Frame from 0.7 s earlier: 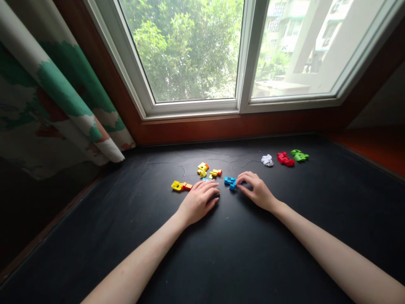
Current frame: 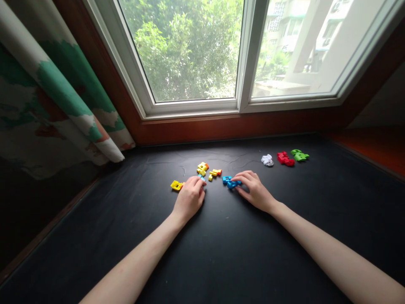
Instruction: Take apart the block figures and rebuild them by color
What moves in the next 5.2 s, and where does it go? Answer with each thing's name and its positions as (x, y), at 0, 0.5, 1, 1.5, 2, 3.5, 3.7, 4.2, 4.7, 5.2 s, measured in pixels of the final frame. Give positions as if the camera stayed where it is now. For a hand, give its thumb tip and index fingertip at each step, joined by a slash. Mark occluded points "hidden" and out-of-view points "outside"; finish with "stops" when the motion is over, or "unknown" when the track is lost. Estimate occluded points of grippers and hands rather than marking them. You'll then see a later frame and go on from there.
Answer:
blue block: (232, 185) (230, 191) (231, 192) (229, 193) (228, 193) (232, 195) (232, 195) (231, 196) (240, 180) (245, 188)
blue block: (202, 179) (205, 184) (207, 188) (210, 187) (212, 188) (221, 195) (221, 195) (221, 198) (230, 194) (232, 192)
left hand: (202, 188)/(207, 186) (205, 188)/(207, 181) (207, 188)/(208, 186) (212, 189)/(211, 186) (212, 189)/(213, 185) (219, 198)/(217, 196) (219, 198)/(217, 196) (220, 200)/(217, 197) (218, 198)/(221, 193) (229, 202)/(231, 192)
right hand: (237, 186)/(232, 183) (236, 191)/(233, 193) (233, 193)/(230, 189) (233, 194)/(230, 190) (233, 191)/(229, 190) (228, 197)/(227, 198) (229, 197)/(227, 198) (227, 199)/(225, 197) (244, 183)/(242, 177) (249, 189)/(243, 181)

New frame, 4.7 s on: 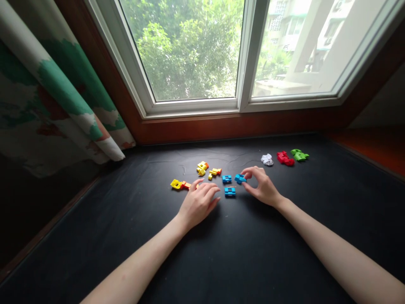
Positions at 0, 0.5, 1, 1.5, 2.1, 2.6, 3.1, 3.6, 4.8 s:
blue block: (240, 179) (245, 187) stops
left hand: (218, 197)/(220, 192) (228, 201)/(230, 191) (227, 197)/(229, 190) (223, 201)/(235, 190) (227, 199)/(224, 188) (228, 200)/(222, 192) (220, 192)/(223, 178) (218, 191)/(223, 185) (224, 196)/(225, 191)
right hand: (243, 182)/(242, 176) (248, 188)/(243, 180) (247, 180)/(240, 178) (242, 182)/(235, 175) (235, 187)/(228, 180) (235, 189)/(228, 185) (235, 190)/(225, 180) (242, 183)/(232, 176) (247, 182)/(242, 176)

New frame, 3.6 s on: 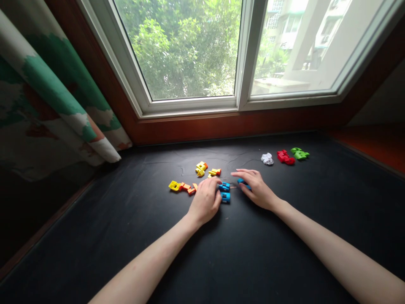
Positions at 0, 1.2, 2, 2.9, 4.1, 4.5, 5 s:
blue block: (241, 181) (244, 181) (230, 190) (237, 189) stops
left hand: (218, 192)/(223, 186) (224, 197)/(225, 192) (219, 193)/(223, 182) (228, 204)/(229, 184) (226, 201)/(230, 188) stops
right hand: (242, 184)/(232, 177) (247, 182)/(242, 176) (234, 193)/(231, 185) (238, 194)/(230, 182) (238, 197)/(231, 184) stops

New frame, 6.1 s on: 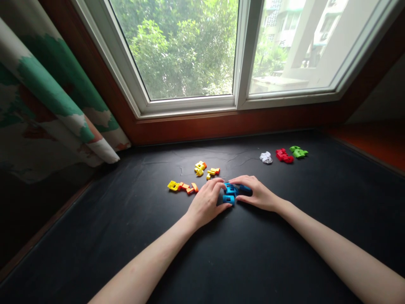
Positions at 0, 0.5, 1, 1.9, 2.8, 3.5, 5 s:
blue block: (246, 191) (246, 189) (246, 189) (244, 184) (231, 183) stops
blue block: (228, 199) (229, 197) (230, 197) (230, 197) (231, 198) (231, 199) (238, 198)
left hand: (229, 204)/(227, 191) (231, 204)/(226, 192) (229, 203)/(226, 192) (228, 203)/(225, 186) (231, 204)/(227, 185) (223, 198)/(224, 193) (216, 194)/(220, 189)
right hand: (236, 197)/(230, 185) (237, 193)/(230, 185) (238, 193)/(231, 185) (245, 185)/(245, 185) (238, 183)/(235, 183) (234, 200)/(232, 186) (237, 203)/(234, 188)

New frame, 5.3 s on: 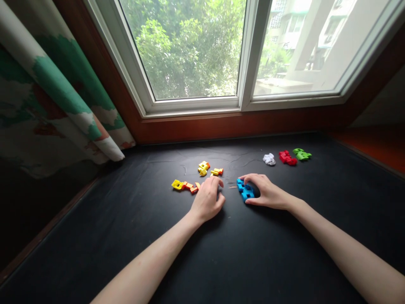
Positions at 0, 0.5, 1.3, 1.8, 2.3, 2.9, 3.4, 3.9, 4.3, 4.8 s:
blue block: (241, 183) (264, 179) (274, 172) stops
blue block: (248, 195) (272, 189) (282, 180) stops
blue block: (244, 189) (267, 184) (277, 176) stops
blue block: (249, 189) (273, 184) (283, 176) stops
orange block: (195, 188) (195, 188) (195, 188) (195, 188) (195, 188) (212, 192) (216, 194) (219, 192) (218, 191) (219, 196)
left hand: (219, 194)/(223, 189) (219, 195)/(224, 190) (219, 195)/(224, 188) (219, 197)/(227, 191) (202, 190)/(197, 182) (219, 198)/(216, 188) (219, 199)/(221, 189) (217, 196)/(215, 193) (218, 196)/(214, 193) (219, 197)/(215, 197)
right hand: (247, 201)/(245, 186) (270, 194)/(268, 182) (281, 184)/(280, 174) (243, 179)/(241, 180) (232, 188)/(228, 186) (221, 194)/(223, 193) (221, 195)/(227, 191) (224, 193)/(224, 184) (222, 192)/(221, 188) (221, 195)/(222, 196)

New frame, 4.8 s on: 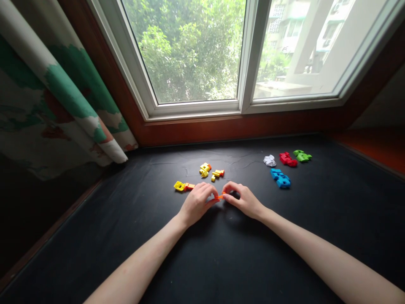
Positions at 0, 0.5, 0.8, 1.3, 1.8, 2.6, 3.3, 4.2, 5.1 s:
orange block: (220, 197) (221, 191) (220, 190) (222, 191) (221, 190) (221, 191) (231, 182) hidden (231, 183)
orange block: (221, 173) (221, 173) (221, 173) (221, 173) (221, 173) (221, 173) (221, 173) (219, 180) (216, 192)
left hand: (220, 198)/(216, 198) (217, 193)/(216, 191) (216, 193)/(216, 191) (217, 194)/(217, 191) (217, 194)/(217, 192) (216, 193)/(216, 191) (217, 196)/(217, 184) (209, 188)/(210, 182) (216, 194)/(214, 195)
right hand: (222, 195)/(224, 196) (226, 197)/(223, 188) (225, 196)/(223, 186) (225, 195)/(224, 187) (225, 191)/(223, 186) (225, 195)/(224, 186) (234, 185)/(231, 179) (221, 182)/(219, 182) (234, 186)/(227, 179)

